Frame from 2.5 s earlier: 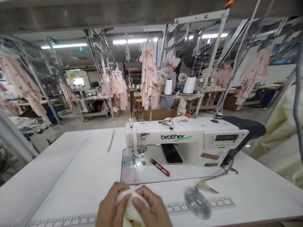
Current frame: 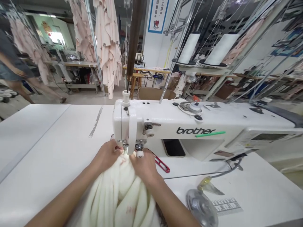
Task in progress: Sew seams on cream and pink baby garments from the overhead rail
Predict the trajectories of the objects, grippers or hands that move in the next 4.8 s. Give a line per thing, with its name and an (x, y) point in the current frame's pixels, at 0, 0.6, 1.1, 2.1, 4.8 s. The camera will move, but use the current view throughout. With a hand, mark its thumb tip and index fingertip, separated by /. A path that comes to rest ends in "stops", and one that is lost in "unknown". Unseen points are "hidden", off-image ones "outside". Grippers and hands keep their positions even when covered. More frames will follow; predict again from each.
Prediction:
cream baby garment with pink print: (121, 195) (120, 198) (121, 197) (116, 204) hidden
right hand: (135, 153)/(133, 156) (135, 150)/(132, 155) (140, 147)/(136, 147) (134, 151)/(131, 151) unknown

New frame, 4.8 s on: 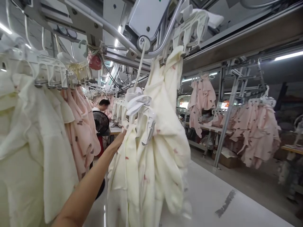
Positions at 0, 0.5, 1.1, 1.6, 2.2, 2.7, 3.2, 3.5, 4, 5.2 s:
cream baby garment with pink print: (130, 180) (145, 192) outside outside outside outside outside outside outside outside

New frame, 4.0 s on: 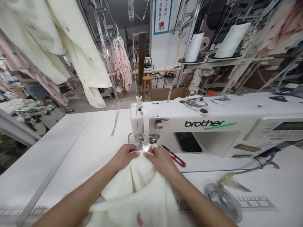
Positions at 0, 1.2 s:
cream baby garment with pink print: (137, 195) (138, 178)
left hand: (140, 152)/(139, 154) (137, 147)/(139, 148)

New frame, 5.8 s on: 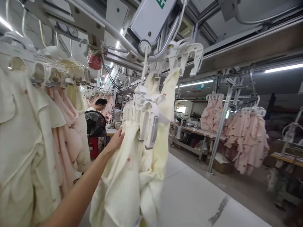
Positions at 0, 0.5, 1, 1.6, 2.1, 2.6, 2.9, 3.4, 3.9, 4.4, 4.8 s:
cream baby garment with pink print: (125, 180) (102, 182) (174, 196) hidden hidden outside outside outside outside outside outside
left hand: (129, 131)/(130, 129) (119, 117)/(116, 117) (248, 95)/(225, 59) unknown

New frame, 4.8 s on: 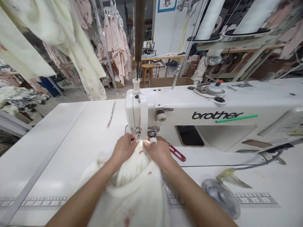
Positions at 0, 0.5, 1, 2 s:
cream baby garment with pink print: (135, 189) (133, 186) (135, 185) (134, 183)
right hand: (149, 143)/(147, 144) (150, 143)/(147, 144) (149, 141)/(147, 145) (152, 135)/(150, 139)

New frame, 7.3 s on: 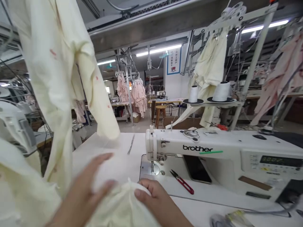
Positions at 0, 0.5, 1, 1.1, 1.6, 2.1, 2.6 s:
cream baby garment with pink print: (121, 207) (146, 208) (146, 214) (146, 213) (145, 210) (146, 202) (150, 207)
left hand: (123, 182)/(121, 161) (145, 184)/(149, 191) (145, 193)/(150, 197) (142, 193)/(148, 197) (141, 183)/(144, 183) (153, 170)/(150, 174) (149, 167)/(151, 168)
right hand: (135, 187)/(134, 195) (154, 183)/(148, 179) (147, 187)/(150, 192) (144, 191)/(146, 194) (148, 187)/(151, 195) (155, 171)/(156, 177) (159, 170)/(158, 172)

